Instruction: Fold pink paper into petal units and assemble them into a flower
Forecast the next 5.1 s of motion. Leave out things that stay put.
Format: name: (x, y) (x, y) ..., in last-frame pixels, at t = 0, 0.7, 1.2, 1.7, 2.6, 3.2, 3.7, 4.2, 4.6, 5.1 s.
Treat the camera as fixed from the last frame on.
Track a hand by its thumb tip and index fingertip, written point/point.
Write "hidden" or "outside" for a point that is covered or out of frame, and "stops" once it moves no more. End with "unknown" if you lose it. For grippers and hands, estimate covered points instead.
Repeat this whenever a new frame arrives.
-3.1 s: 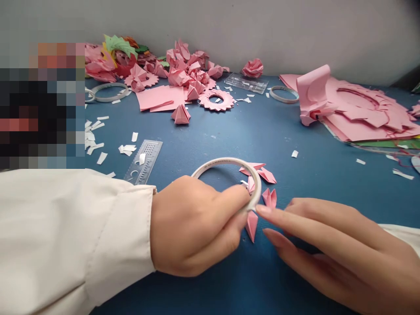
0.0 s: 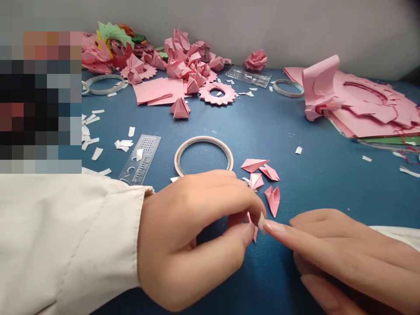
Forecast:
small piece of double-sided tape: (262, 223) (259, 221) (261, 221) (256, 222) (255, 223) (263, 226) (253, 191) (249, 189) (248, 188) (256, 186)
folded pink paper petal: (253, 227) (253, 227) (253, 227) (253, 227) (253, 227) (253, 227) (253, 227) (255, 218) (251, 213) (258, 222)
left hand: (240, 217)/(254, 242) (233, 213)/(240, 254) (229, 201)/(192, 232) (236, 214)/(244, 245) (243, 217)/(232, 239) (230, 203)/(224, 237) (228, 201)/(236, 221) (241, 202)/(228, 223) (239, 199)/(229, 216) (236, 203)/(226, 221)

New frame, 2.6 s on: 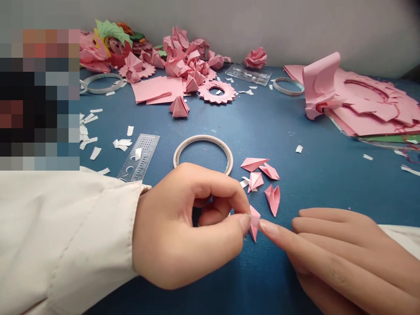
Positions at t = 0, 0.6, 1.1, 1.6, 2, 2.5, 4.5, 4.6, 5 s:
small piece of double-sided tape: (255, 222) (263, 226) (253, 190) (249, 189) (248, 187) (256, 185) hidden (270, 240) (272, 243)
folded pink paper petal: (254, 223) (254, 223) (254, 223) (255, 218) (251, 212) (258, 222) (267, 235) (267, 235) (269, 231)
left hand: (243, 217)/(232, 239) (229, 202)/(223, 237) (228, 201)/(236, 220) (241, 201)/(228, 223) (239, 198)/(229, 215) (236, 202)/(226, 221) (268, 242)/(250, 256) (275, 245)/(258, 246) (234, 221)/(254, 223)
right hand: (281, 252)/(243, 217) (279, 262)/(251, 217) (265, 247)/(244, 207) (259, 223)/(241, 195) (264, 210)/(242, 193) (271, 208)/(244, 188) unknown

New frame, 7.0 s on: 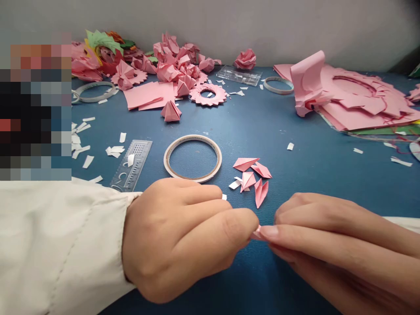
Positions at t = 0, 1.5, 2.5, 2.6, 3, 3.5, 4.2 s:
small piece of double-sided tape: hidden (258, 225) (259, 223) (261, 223) (261, 223) (262, 226) (261, 234)
left hand: (221, 224)/(249, 225) (245, 239)/(244, 224) (275, 254)/(266, 220) (289, 269)/(278, 218) (294, 271)/(282, 217) (240, 258)/(244, 241) (205, 227)/(220, 232)
right hand: (264, 236)/(240, 234) (275, 227)/(242, 234) (250, 280)/(246, 244) (252, 259)/(243, 234) (288, 245)/(249, 235) (293, 239)/(247, 232) (270, 230)/(248, 233)

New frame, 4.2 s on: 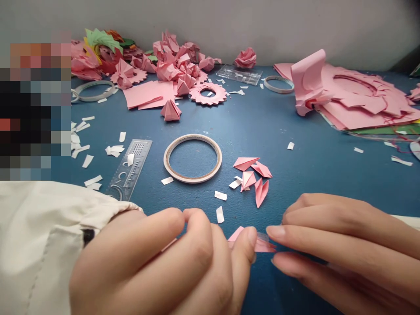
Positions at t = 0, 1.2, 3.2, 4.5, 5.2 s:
folded pink paper petal: (257, 241) (263, 240) (270, 253) (254, 239) (264, 242)
left hand: (204, 229)/(220, 235) (298, 280)/(286, 234) unknown
right hand: (272, 234)/(250, 237) (270, 231)/(255, 247) (266, 254)/(260, 253) (277, 228)/(259, 249) (277, 225)/(273, 251)

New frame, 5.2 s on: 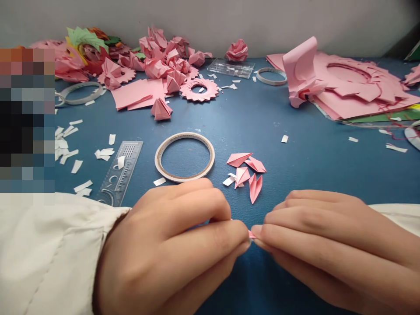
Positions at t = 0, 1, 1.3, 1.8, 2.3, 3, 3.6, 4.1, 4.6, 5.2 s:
folded pink paper petal: (252, 235) (253, 238) (255, 241) (254, 240) (256, 242) (252, 233) (248, 226) (241, 227) (246, 220) (228, 225)
left hand: (228, 222)/(237, 239) (228, 217)/(235, 244) (247, 223)/(232, 252) (217, 225)/(240, 249) (261, 246)/(255, 226) (237, 217)/(249, 240) (230, 214)/(248, 225) (239, 225)/(236, 223) (237, 223)/(236, 224) (210, 214)/(219, 236)
right hand: (266, 219)/(259, 244) (271, 236)/(250, 241) (258, 229)/(247, 239) (265, 229)/(246, 237) (276, 230)/(258, 248) (277, 228)/(258, 241) (274, 220)/(255, 236) (242, 240)/(247, 220) (255, 217)/(247, 224) (255, 185)/(240, 182)

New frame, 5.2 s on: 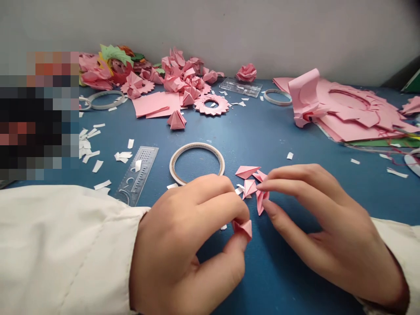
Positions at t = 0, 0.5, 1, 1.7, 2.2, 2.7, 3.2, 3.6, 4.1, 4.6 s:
folded pink paper petal: (244, 229) (250, 205) (248, 211) (245, 188) (255, 193) (259, 193) (246, 209) (247, 209) (246, 205) (250, 210)
folded pink paper petal: (261, 201) (259, 200) (257, 201) (248, 207) (248, 214) (251, 216) (258, 200) (260, 210) (262, 216) (261, 215)
left hand: (226, 218)/(236, 239) (226, 208)/(244, 208) (223, 209)/(240, 221) (226, 213)/(244, 187) (234, 214)/(256, 189) (246, 211)/(273, 186) (228, 200)/(240, 216) (236, 201)/(236, 223) (228, 196)/(239, 205) (234, 213)/(230, 232)
right hand: (266, 196)/(253, 192) (260, 199)/(245, 193) (256, 198)/(239, 199) (248, 198)/(233, 202) (244, 206)/(236, 216) (255, 212)/(243, 224) (260, 184)/(252, 199) (261, 204)/(244, 205) (238, 227)/(247, 205) (253, 211)/(242, 209)

